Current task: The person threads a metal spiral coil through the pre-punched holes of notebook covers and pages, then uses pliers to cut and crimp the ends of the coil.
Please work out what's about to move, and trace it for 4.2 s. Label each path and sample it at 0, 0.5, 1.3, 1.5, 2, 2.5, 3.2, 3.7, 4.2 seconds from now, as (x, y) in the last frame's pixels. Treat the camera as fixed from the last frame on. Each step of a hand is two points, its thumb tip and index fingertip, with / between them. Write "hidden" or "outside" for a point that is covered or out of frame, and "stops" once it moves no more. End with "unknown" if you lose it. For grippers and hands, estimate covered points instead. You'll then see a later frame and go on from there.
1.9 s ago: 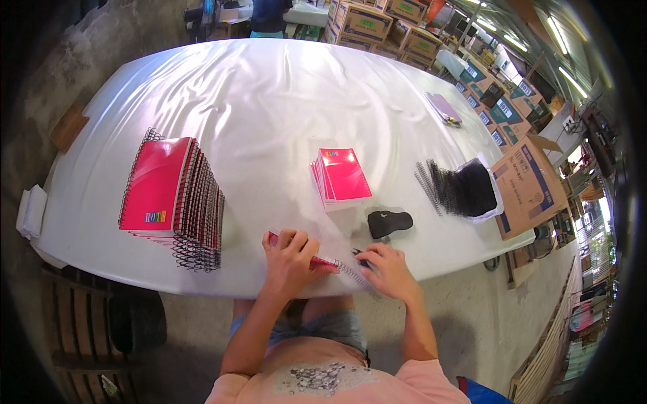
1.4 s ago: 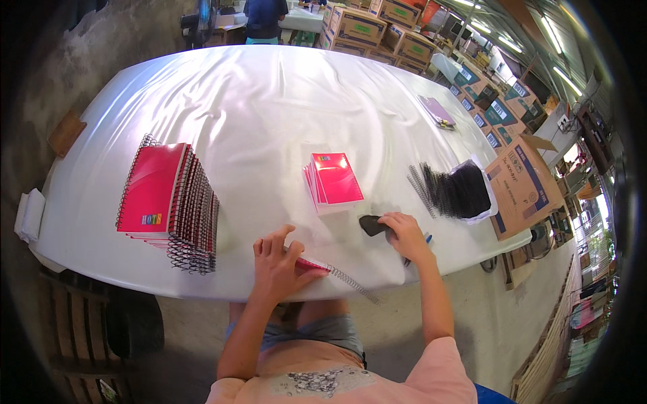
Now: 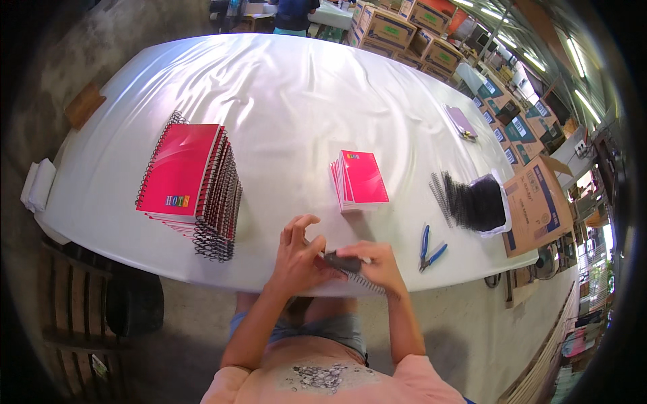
red notebook: (319, 262) (323, 254) (329, 258) (325, 255) (325, 254) (325, 260) (327, 269) (309, 253) (330, 264)
black spiral coil: (364, 282) (361, 272) (368, 263) (388, 262) (387, 269) (388, 269) (350, 278) (360, 290) (335, 260)
black rubber pad: (344, 263) (351, 252) (360, 241) (360, 241) (360, 241) (360, 241) (371, 253) (333, 272) (354, 233)
left hand: (344, 276)/(319, 251) (342, 269)/(319, 245) (343, 265)/(316, 241) (340, 257)/(317, 242) (330, 254)/(321, 242) (328, 257)/(316, 246) (336, 274)/(301, 243) (335, 275)/(304, 242) (321, 257)/(302, 242)
right hand: (357, 268)/(346, 257) (357, 257)/(351, 246) (378, 252)/(379, 228) (337, 260)/(338, 247) (329, 261)/(336, 253) (338, 257)/(341, 254) (353, 266)/(349, 254) (344, 261)/(329, 249) (393, 253)/(380, 232)

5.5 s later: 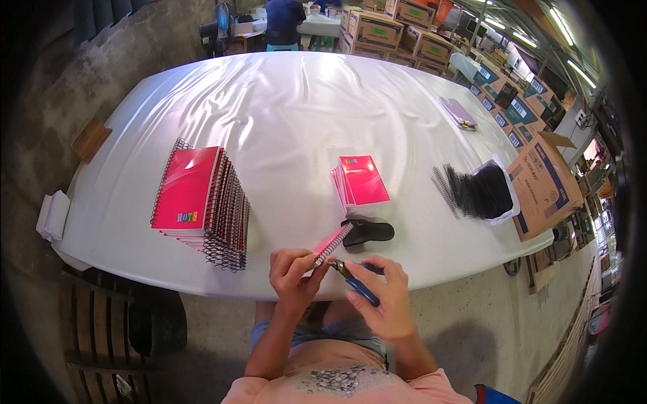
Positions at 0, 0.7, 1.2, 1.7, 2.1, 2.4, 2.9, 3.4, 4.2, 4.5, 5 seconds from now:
red notebook: (327, 245) (321, 233) (307, 265) (181, 192) (185, 192) (188, 187) stops
red notebook: hidden hidden hidden hidden hidden hidden (381, 177) (338, 271) (330, 266) stops
black spiral coil: (334, 245) (332, 233) (321, 241) (225, 196) (211, 193) (213, 187) stops
black spiral coil: hidden hidden hidden hidden hidden hidden hidden hidden (423, 194) (377, 258) (374, 262)
blue-handled pliers: (356, 279) (341, 285) (416, 264) stops
left hand: (327, 259)/(315, 257) (324, 256)/(316, 254) (256, 282)/(244, 271) (114, 245)/(102, 209) (164, 227)/(159, 203) (159, 229)/(150, 208) (302, 330)/(266, 304) (354, 276)/(334, 260) (349, 265)/(334, 257) (352, 265)/(333, 258) (359, 267)/(332, 256)
right hand: (349, 295)/(350, 265) (356, 290)/(341, 277) (375, 274)/(383, 215) (193, 139)/(197, 99) (206, 150)/(216, 142) (224, 145)/(231, 125) (381, 183)/(391, 177) (402, 232)/(401, 213) (419, 202)/(419, 194) (372, 259)/(367, 251) (367, 262)/(360, 256)

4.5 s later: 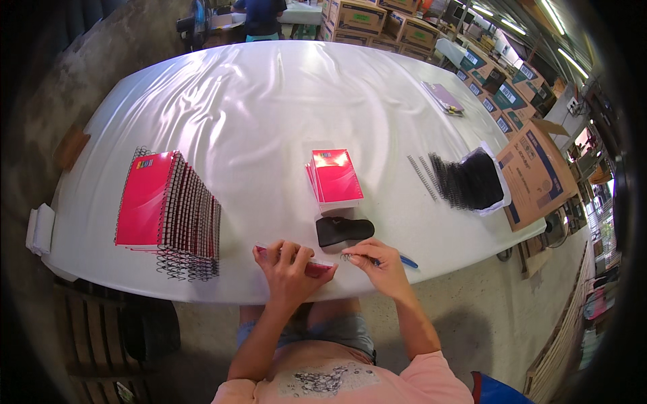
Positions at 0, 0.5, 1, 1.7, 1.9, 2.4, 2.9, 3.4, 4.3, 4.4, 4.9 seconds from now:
black spiral coil: (356, 259) (353, 262) (348, 268) (348, 274) (361, 276) (360, 283) (366, 286) (358, 262) (330, 260) (330, 261) (354, 277)
black rubber pad: (344, 231) (344, 231) (344, 231) (361, 262) (379, 273) (377, 277) (340, 271) (344, 214) (329, 237) stops
left hand: (330, 265)/(309, 259) (337, 268)/(308, 257) (330, 271)/(309, 256) (326, 274)/(301, 260) (329, 274)/(305, 259) (328, 275)/(306, 260) (327, 278)/(305, 261) (329, 268)/(309, 255) (315, 259)/(307, 255) (316, 260)/(307, 256) (322, 274)/(301, 257)
right hand: (350, 259)/(345, 251) (346, 262)/(337, 257) (346, 269)/(345, 253) (358, 266)/(340, 249) (358, 271)/(344, 260) (359, 280)/(348, 266) (345, 270)/(333, 262) (366, 242)/(363, 209) (315, 264)/(322, 254) (317, 259)/(323, 252) (344, 246)/(342, 235)

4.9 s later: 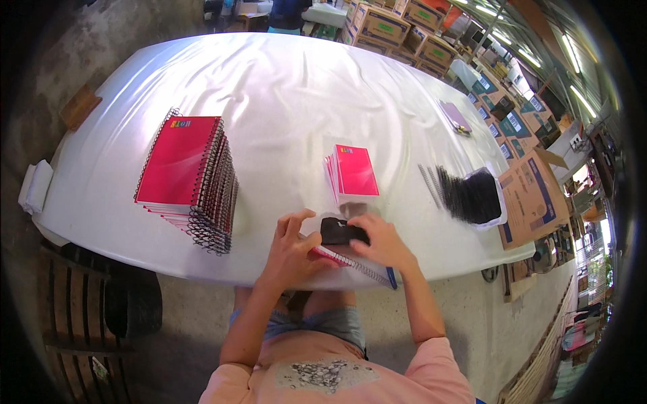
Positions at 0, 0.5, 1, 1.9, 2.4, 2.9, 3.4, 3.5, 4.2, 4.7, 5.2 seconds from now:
red notebook: (323, 255) (316, 256) (309, 248) (327, 259) (328, 261) (321, 233) (319, 230) (326, 239) (327, 249) (310, 257) (318, 242)
black spiral coil: (363, 270) (367, 275) (366, 278) (341, 259) (337, 260) (327, 226) (320, 222) (340, 236) (312, 241) (331, 243) (330, 233)
black rubber pad: (343, 232) (380, 253) (347, 257) (316, 238) (316, 237) (402, 213) stops
blue-handled pliers: (391, 276) (391, 276) (391, 276) (391, 276) (391, 276) (391, 276) (392, 262) (359, 270) (330, 242) (337, 267) (336, 269)
left hand: (332, 264)/(315, 245) (328, 261)/(312, 246) (326, 256)/(306, 238) (322, 250)/(290, 226) (328, 261)/(294, 224) (308, 239)/(298, 231) (303, 236)/(296, 225) (313, 246)/(310, 232) (323, 249)/(316, 233) (311, 251)/(302, 242) (312, 252)/(314, 235)
right hand: (355, 239)/(354, 229) (353, 257)/(343, 250) (348, 254)/(337, 242) (328, 245)/(314, 235) (326, 237)/(312, 226) (388, 252)/(402, 232) (375, 267)/(385, 244) (355, 269)/(358, 243) (337, 251)/(319, 223) (335, 277)/(333, 244) (340, 286)/(333, 251)

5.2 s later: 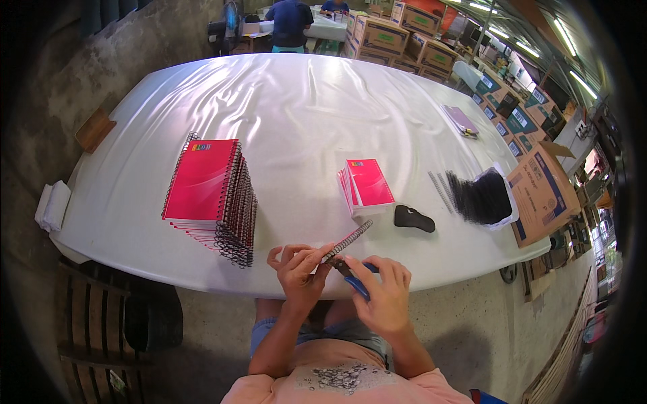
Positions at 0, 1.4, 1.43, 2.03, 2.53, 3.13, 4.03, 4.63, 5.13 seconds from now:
red notebook: (335, 250) (205, 167) (200, 168) (197, 178) stops
red notebook: hidden hidden hidden hidden (374, 178) (352, 247) (334, 251) (342, 251) (339, 261)
black spiral coil: (346, 241) (175, 152) (172, 153) (173, 173) stops
black spiral coil: hidden hidden hidden hidden hidden (439, 178) (376, 258) (380, 252) (373, 268)
blue-handled pliers: (353, 276) (411, 266) stops
left hand: (330, 260)/(330, 244) (171, 207)/(163, 199) (164, 202)/(157, 193) (153, 223)/(144, 197) (230, 330)/(197, 294) (377, 256)/(356, 243) (358, 257)/(344, 247) (354, 259)/(345, 241) (349, 268)/(337, 255)
right hand: (358, 292)/(350, 258) (239, 134)/(244, 115) (227, 133)/(231, 116) (240, 142)/(250, 120) (380, 183)/(394, 179) (429, 188)/(438, 176) (373, 257)/(365, 251) (376, 252)/(373, 240) (425, 233)/(422, 213)

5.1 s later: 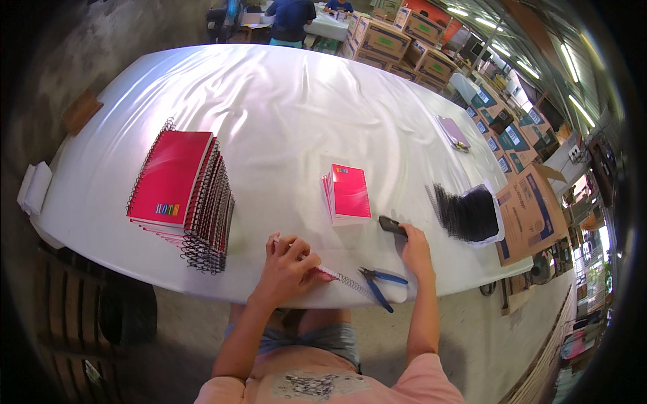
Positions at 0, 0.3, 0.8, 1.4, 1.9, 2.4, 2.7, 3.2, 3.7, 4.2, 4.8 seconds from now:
red notebook: (314, 271) (315, 271) (315, 270) (319, 267) (297, 259) (318, 266) (318, 259) (294, 237) (299, 240) (304, 248) (258, 119)
black spiral coil: (349, 281) (349, 282) (346, 288) (348, 278) (347, 292) (324, 261) (327, 251) (313, 236) (319, 239) (311, 233) (254, 126)
black rubber pad: (392, 226) (369, 271) (359, 290) (356, 271) (311, 280) (375, 228) (415, 238) stops
blue-handled pliers: (380, 284) (380, 284) (380, 284) (380, 284) (380, 284) (380, 284) (380, 284) (340, 290) (322, 300) (370, 278) (401, 339)
left hand: (324, 279)/(312, 265) (328, 281)/(311, 264) (330, 278)/(311, 261) (325, 274)/(302, 245) (321, 279)/(289, 239) (317, 265)/(290, 237) (305, 253)/(290, 231) (301, 261)/(280, 247) (299, 265)/(293, 255) (267, 258)/(235, 234) (124, 240)/(100, 206)
right hand: (406, 246)/(404, 225) (359, 270)/(345, 259) (361, 277)/(345, 270) (347, 264)/(327, 249) (332, 269)/(307, 259) (390, 243)/(383, 226) (387, 274)/(393, 253) (335, 303)/(338, 276) (325, 302)/(313, 283) (358, 285)/(366, 262) (286, 51)/(288, 22)

